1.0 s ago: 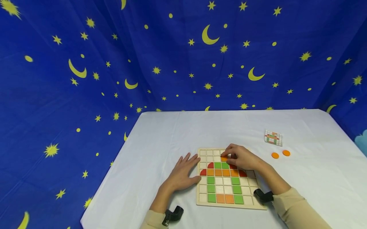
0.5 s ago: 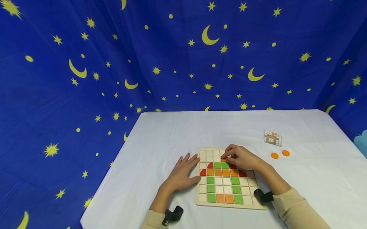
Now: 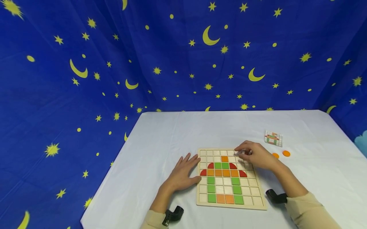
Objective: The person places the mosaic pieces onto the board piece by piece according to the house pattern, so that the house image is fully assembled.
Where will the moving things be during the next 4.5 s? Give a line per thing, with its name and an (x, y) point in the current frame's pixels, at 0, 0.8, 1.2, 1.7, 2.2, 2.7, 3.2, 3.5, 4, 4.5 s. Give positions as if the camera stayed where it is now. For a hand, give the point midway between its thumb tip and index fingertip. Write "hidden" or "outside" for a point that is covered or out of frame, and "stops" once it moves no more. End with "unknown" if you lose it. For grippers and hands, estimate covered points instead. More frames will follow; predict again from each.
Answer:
orange round piece: (275, 156) (275, 156) (276, 156) (264, 153) (243, 151) (229, 150) (225, 152) stops
right hand: (236, 154) (269, 155) (271, 156) (261, 153) (240, 152) (226, 151) (221, 153) (221, 153) (225, 152) (251, 151)

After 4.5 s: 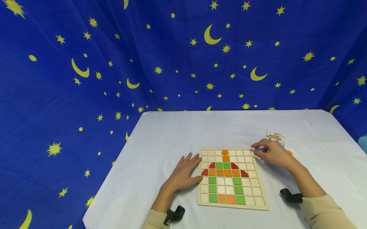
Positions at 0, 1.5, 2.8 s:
orange round piece: (290, 153) (263, 149) hidden
right hand: (252, 150) (262, 150) unknown

